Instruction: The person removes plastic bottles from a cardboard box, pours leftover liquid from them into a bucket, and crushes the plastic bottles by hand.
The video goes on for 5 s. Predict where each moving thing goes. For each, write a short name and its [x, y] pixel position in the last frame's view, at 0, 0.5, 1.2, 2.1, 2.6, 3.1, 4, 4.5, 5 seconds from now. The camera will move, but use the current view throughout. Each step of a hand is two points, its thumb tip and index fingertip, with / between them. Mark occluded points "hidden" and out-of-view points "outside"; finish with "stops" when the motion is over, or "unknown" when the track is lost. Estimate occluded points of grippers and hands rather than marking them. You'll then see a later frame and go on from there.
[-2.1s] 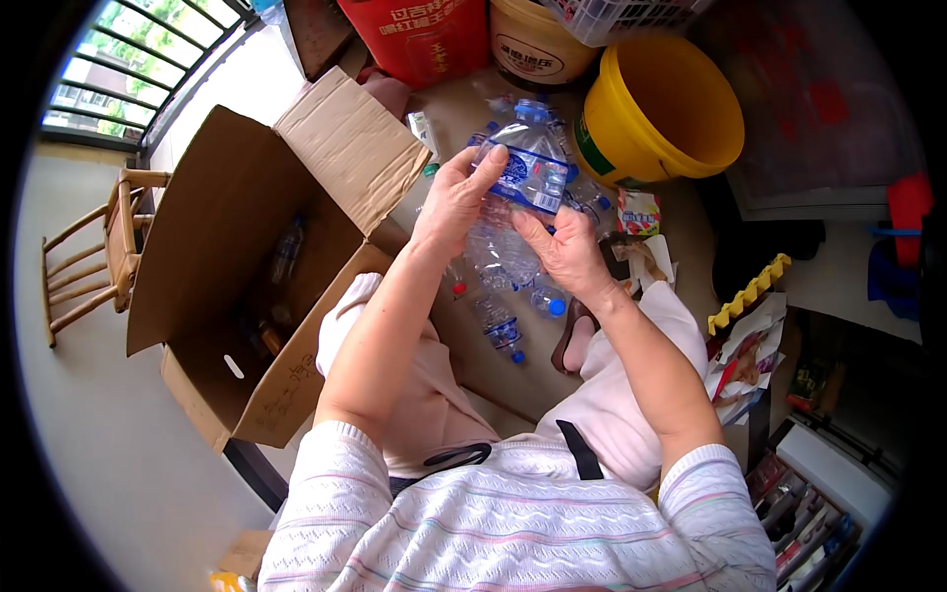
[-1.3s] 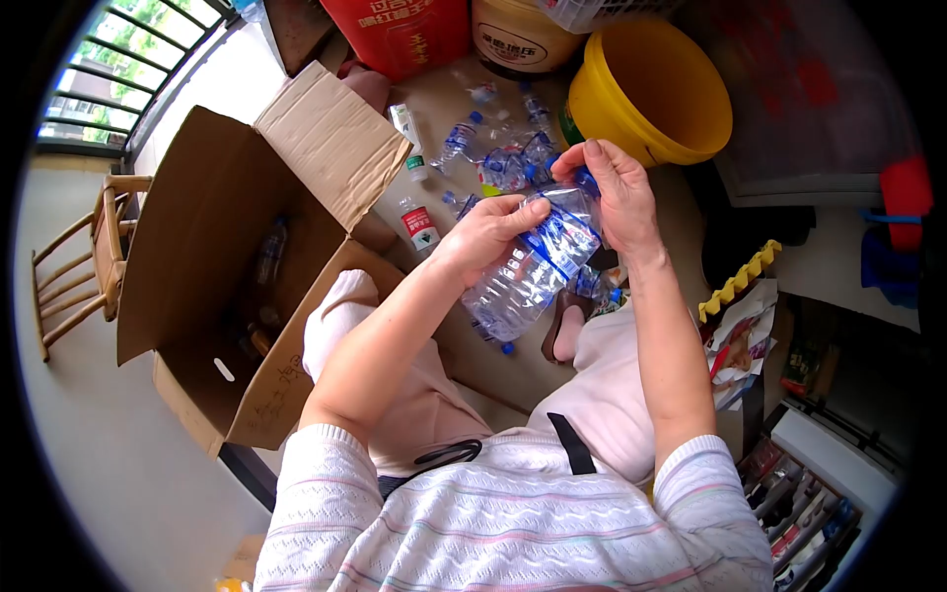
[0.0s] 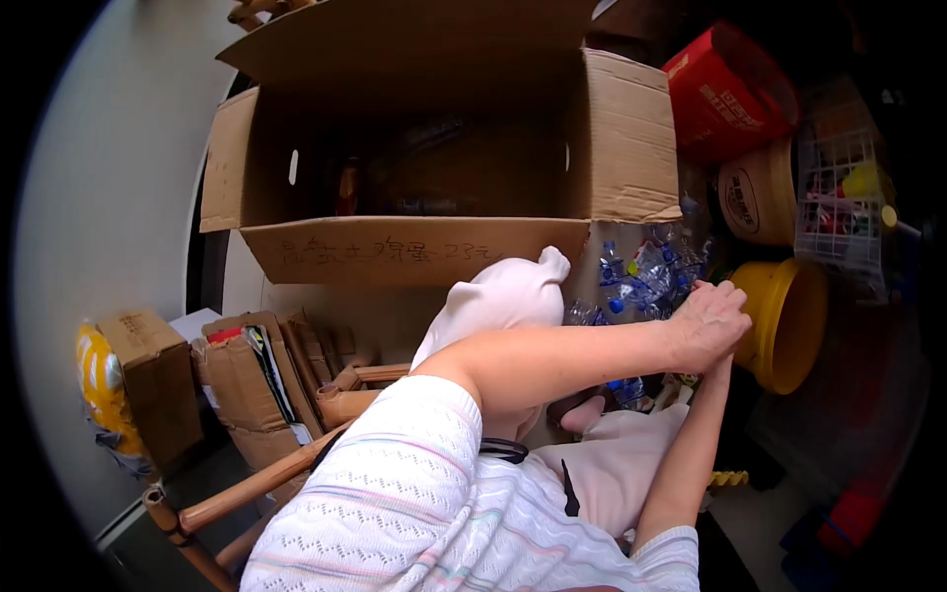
clear plastic bottle with blue label: [432, 136] [432, 136] hidden [748, 123] [761, 186] [734, 297] [723, 385] [774, 342] [790, 312]
blue bottle cap: hidden hidden hidden [783, 47] [801, 142] [773, 321] [766, 410] [704, 377] hidden
large open cardboard box: [429, 155] [408, 167] [440, 147] [442, 137] [460, 132] [474, 141] stops
left hand: [728, 341]/[734, 327] [724, 178]/[725, 174] [440, 136]/[436, 122] [754, 184]/[743, 126] [759, 245]/[755, 189] [702, 308]/[732, 264] [725, 399]/[718, 379] [781, 362]/[772, 330] [790, 343]/[794, 329]
right hand: [702, 295]/[695, 288] [534, 188]/[550, 202] [537, 188]/[550, 204] [535, 188]/[542, 198] [543, 205]/[551, 208] [796, 332]/[779, 325] [764, 412]/[767, 400] [705, 382]/[702, 370] [716, 390]/[714, 378]

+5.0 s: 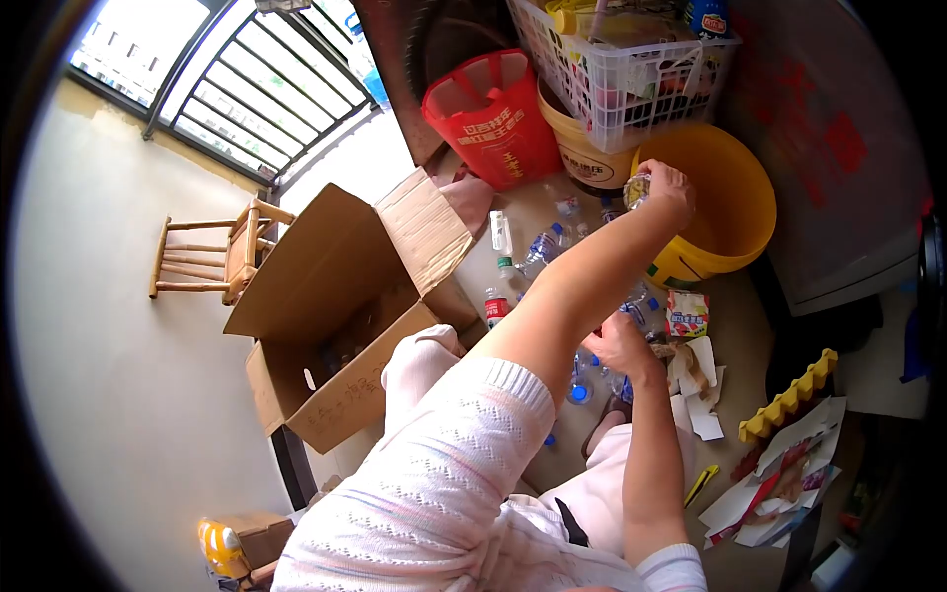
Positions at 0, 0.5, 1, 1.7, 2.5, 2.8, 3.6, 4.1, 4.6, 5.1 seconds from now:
clear plastic bottle with blue label: [644, 192] [651, 180] [642, 179] [643, 182] [547, 275] [524, 286] [525, 348] [521, 347] [518, 354] [524, 356]
blue bottle cap: hidden hidden hidden [577, 306] [575, 285] [578, 285] [586, 286] [563, 285] [567, 302] [579, 321]
left hand: [673, 212]/[670, 196] [686, 203]/[681, 183] [681, 204]/[671, 181] [641, 209]/[620, 191] [527, 275]/[549, 272] [515, 286]/[523, 283] [543, 308]/[553, 315] [542, 305]/[551, 316] [544, 319]/[557, 328] [550, 335]/[546, 318]
right hand: [578, 333]/[579, 324] [583, 326]/[589, 319] [584, 321]/[590, 314] [576, 310]/[575, 303] [548, 274]/[557, 279] [528, 283]/[526, 283] [597, 259]/[575, 275] [577, 272]/[557, 268] [571, 302]/[561, 287] [569, 307]/[578, 321]

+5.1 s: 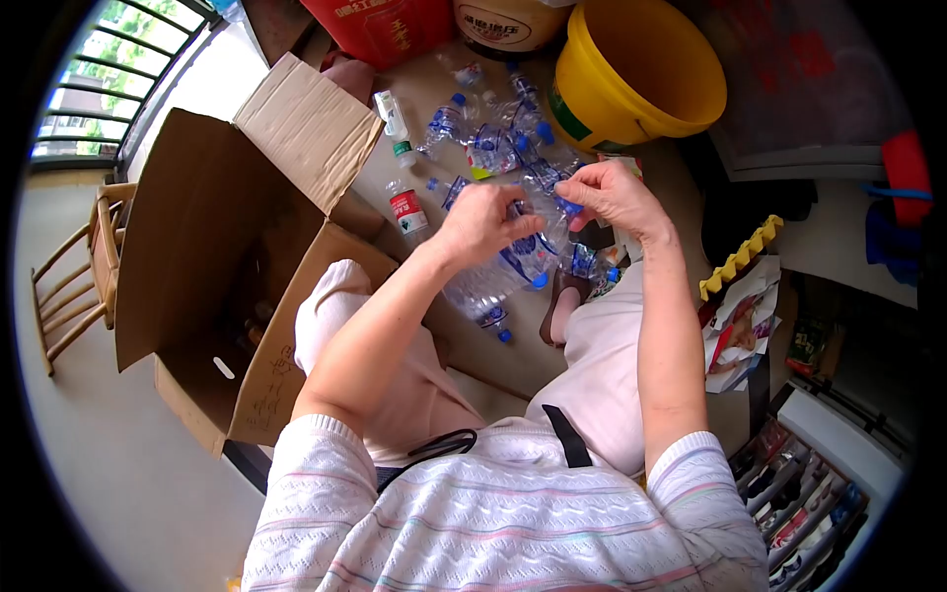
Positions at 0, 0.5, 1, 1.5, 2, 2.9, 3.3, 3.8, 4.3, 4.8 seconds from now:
clear plastic bottle with blue label: hidden hidden hidden hidden hidden hidden [266, 277] [272, 98] [519, 177] [498, 225]
blue bottle cap: hidden hidden hidden hidden hidden hidden hidden outside [566, 133] [561, 135]
plastic bottle with orange and red label: [257, 340] [257, 340] [257, 340] [273, 328] [288, 317] [281, 314] stops
large open cardboard box: [237, 274] [237, 274] [242, 310] [245, 314] [242, 312] [251, 302] [248, 286] [213, 285] [235, 272] [235, 272]
left hand: [538, 224]/[519, 203] [449, 143]/[440, 121] [263, 152]/[261, 141] [239, 313]/[236, 311] [250, 325]/[257, 322] [261, 295]/[262, 305] [251, 254]/[253, 248] [273, 165]/[266, 63] [503, 225]/[493, 127] [498, 185]/[520, 190]
right hand: [559, 185]/[565, 200] [496, 194]/[501, 183] [298, 249]/[320, 244] [312, 258]/[332, 258] [315, 259]/[330, 259] [314, 261]/[327, 261] [299, 250]/[314, 252] [333, 208]/[332, 196] [550, 108]/[557, 130] [566, 127]/[554, 124]

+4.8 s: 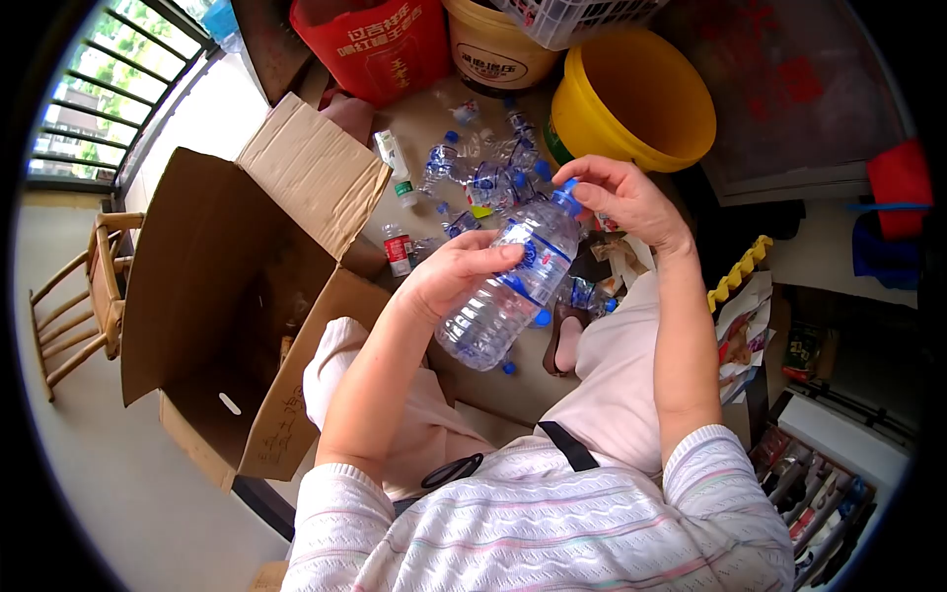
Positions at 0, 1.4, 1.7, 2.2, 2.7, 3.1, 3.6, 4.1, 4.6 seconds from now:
clear plastic bottle with blue label: [513, 281] [481, 193] [503, 214] [537, 250] [520, 245] [501, 237] hidden hidden hidden
blue bottle cap: [570, 195] hidden [566, 181] [581, 175] [586, 204] [567, 178] hidden hidden hidden
large open cardboard box: [249, 311] [249, 311] [249, 311] [249, 311] [249, 311] [249, 311] [237, 353] [242, 350] [227, 337]
left hand: [516, 248]/[531, 245] [443, 189]/[461, 209] [465, 197]/[474, 220] [505, 218]/[512, 241] [498, 220]/[486, 228] [478, 209]/[453, 178] [331, 199]/[320, 188] [298, 294]/[297, 279] [326, 327]/[311, 301]
right hand: [575, 188]/[563, 184] [488, 197]/[487, 189] [562, 153]/[539, 163] [589, 160]/[563, 152] [588, 196]/[579, 187] [564, 161]/[569, 170] [298, 286]/[306, 276] [312, 296]/[332, 292] [312, 296]/[332, 294]

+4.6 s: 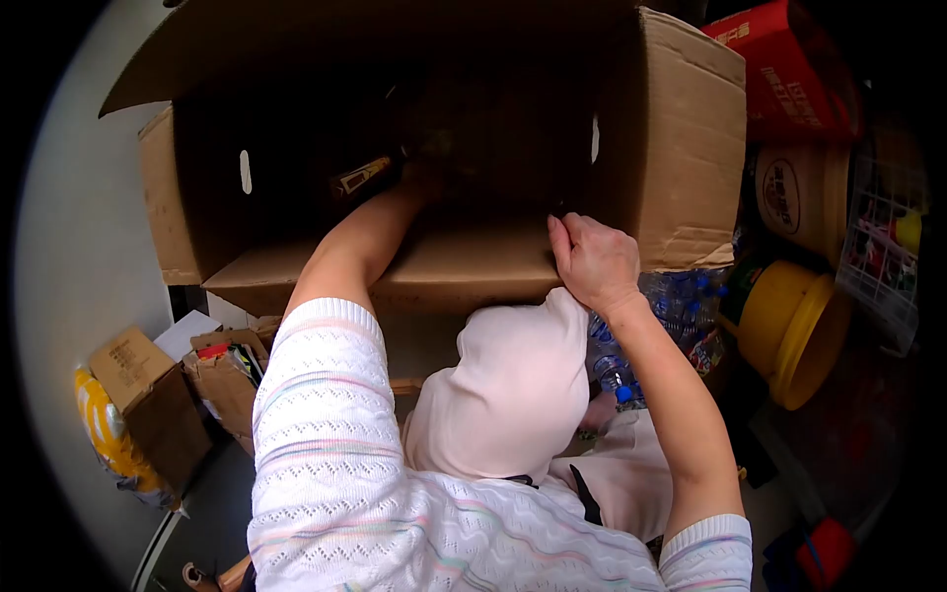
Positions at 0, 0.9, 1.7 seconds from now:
plastic bottle with orange and red label: [364, 175] hidden [774, 407]
large open cardboard box: [417, 155] [445, 152] [688, 485]
left hand: [444, 199]/[452, 158] [430, 167]/[428, 134] [694, 507]/[783, 388]
right hand: [553, 222]/[570, 241] [554, 207]/[569, 225] [762, 413]/[769, 346]

